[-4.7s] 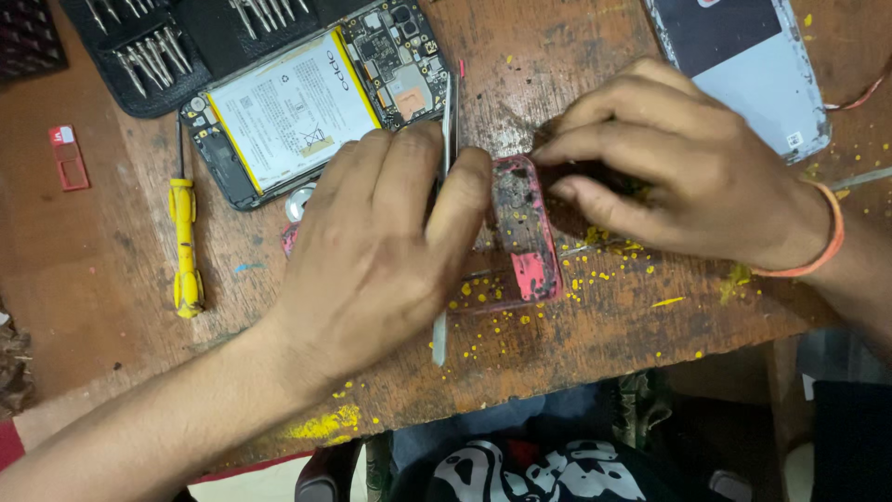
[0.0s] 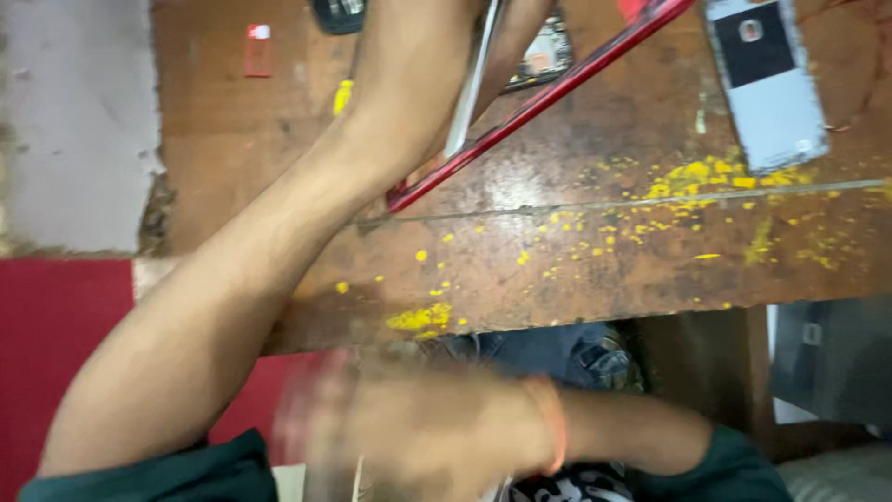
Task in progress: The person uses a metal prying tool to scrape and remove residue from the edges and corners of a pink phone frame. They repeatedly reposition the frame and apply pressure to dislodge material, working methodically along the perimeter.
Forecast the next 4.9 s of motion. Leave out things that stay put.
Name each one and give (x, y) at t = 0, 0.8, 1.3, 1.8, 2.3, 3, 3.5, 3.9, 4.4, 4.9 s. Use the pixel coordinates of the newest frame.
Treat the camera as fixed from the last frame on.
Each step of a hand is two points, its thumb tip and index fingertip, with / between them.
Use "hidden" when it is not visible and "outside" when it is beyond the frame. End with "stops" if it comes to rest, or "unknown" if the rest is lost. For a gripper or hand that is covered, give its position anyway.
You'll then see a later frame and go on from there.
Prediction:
pink phone frame: hidden (558, 174) (559, 174) (533, 180) stops
metal tweezers: hidden (547, 194) (543, 202) (565, 219) (549, 222) (553, 223) (558, 226) (557, 227) (551, 225) (545, 238)
right hand: (409, 473)/(377, 378) (631, 408)/(625, 384) (707, 365)/(717, 247) (629, 226)/(594, 105) (634, 225)/(594, 106) (640, 228)/(595, 107) (639, 226)/(598, 105) (640, 228)/(596, 107) (648, 230)/(599, 111) (649, 217)/(599, 114)

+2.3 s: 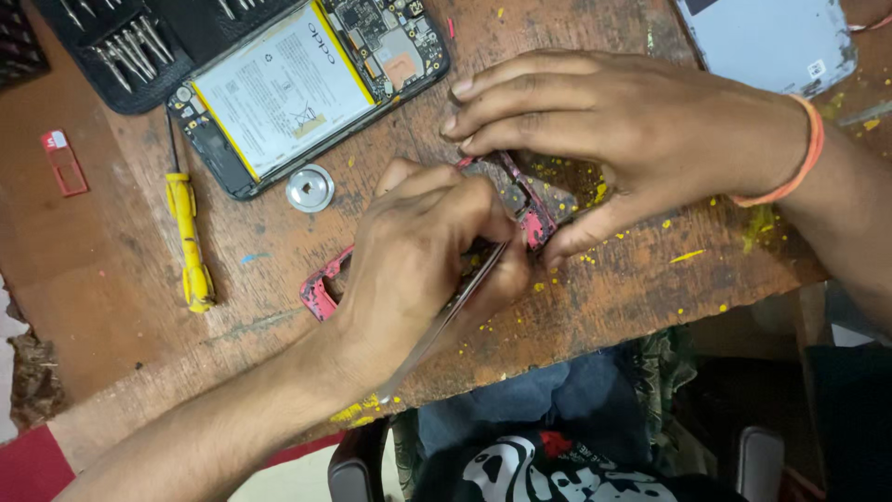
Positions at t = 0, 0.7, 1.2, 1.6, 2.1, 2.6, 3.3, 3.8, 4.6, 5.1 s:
metal tweezers: (449, 315) (453, 316) (459, 318) (459, 318) (451, 320) (449, 335) (451, 332) (447, 329) (446, 324) (452, 322)
left hand: (519, 262)/(495, 246) (519, 272)/(498, 253) (523, 270)/(503, 261) (525, 267)/(507, 256) (526, 271)/(500, 257) (518, 292)/(503, 282) (519, 283)/(503, 275) (520, 294)/(498, 280) (511, 297)/(496, 279) (518, 288)/(497, 277)

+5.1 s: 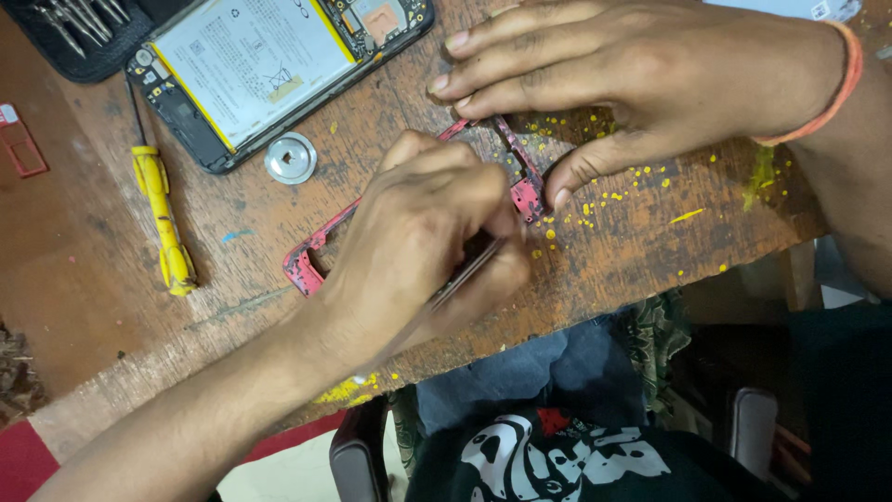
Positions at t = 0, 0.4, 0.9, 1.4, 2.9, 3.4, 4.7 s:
metal tweezers: (442, 297) (437, 297) (438, 297) (445, 298) (448, 304) (447, 311) (418, 271)
left hand: (511, 258)/(489, 247) (513, 259)/(492, 246) (519, 263)/(499, 247) (522, 265)/(507, 246) (522, 276)/(504, 259) (520, 262)/(511, 245) (511, 227)/(487, 209)
right hand: (572, 207)/(464, 112) (569, 200)/(467, 111) (552, 175)/(465, 121) (576, 230)/(462, 124) (578, 227)/(464, 130) (580, 227)/(468, 131) (582, 221)/(566, 194)

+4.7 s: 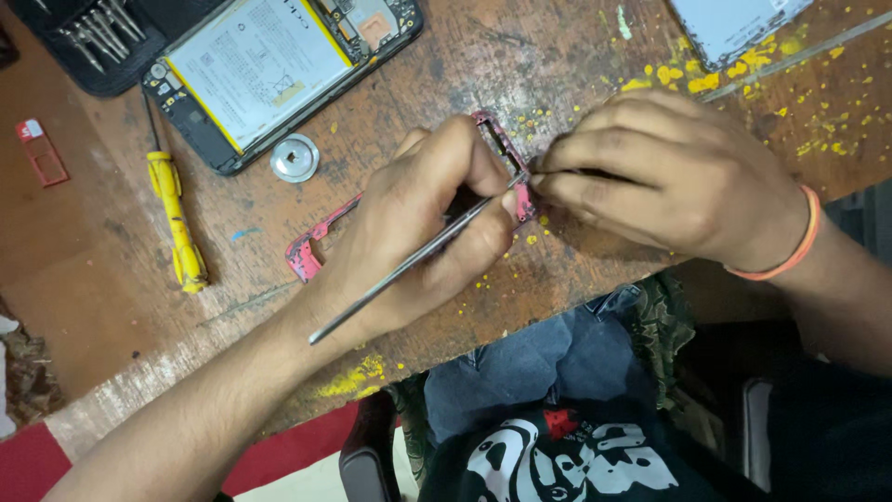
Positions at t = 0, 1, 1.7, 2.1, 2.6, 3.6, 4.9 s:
pink phone frame: (413, 219) (412, 226) (410, 223) (412, 226) (418, 225) (414, 225) (609, 114)
metal tweezers: (418, 258) (388, 226) (396, 230) (347, 197) (357, 208) (365, 217) (383, 235)
left hand: (507, 213)/(483, 196) (489, 183)/(469, 179) (499, 185)/(469, 176) (456, 149)/(435, 147) (465, 168)/(446, 159) (479, 175)/(456, 158) (471, 143)/(427, 154)
right hand: (580, 208)/(563, 182) (551, 202)/(539, 170) (581, 213)/(559, 179) (587, 219)/(574, 189) (568, 220)/(570, 193) (734, 336)/(735, 326) (606, 272)/(651, 212)

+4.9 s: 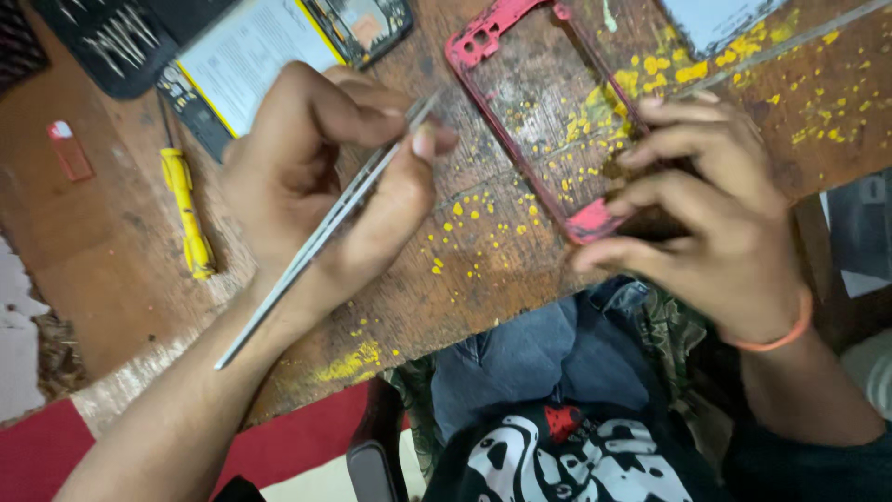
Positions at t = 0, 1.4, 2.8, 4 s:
pink phone frame: (557, 112) (486, 48) (475, 63) (470, 67)
metal tweezers: (330, 227) (345, 272) (356, 261) (357, 259)
left hand: (415, 140)/(373, 151) (412, 210)/(375, 203) (414, 218)/(383, 196) (417, 214)/(382, 197)
right hand: (575, 271)/(620, 210) (446, 213)/(446, 99) (465, 158)/(436, 134) (462, 156)/(430, 125)

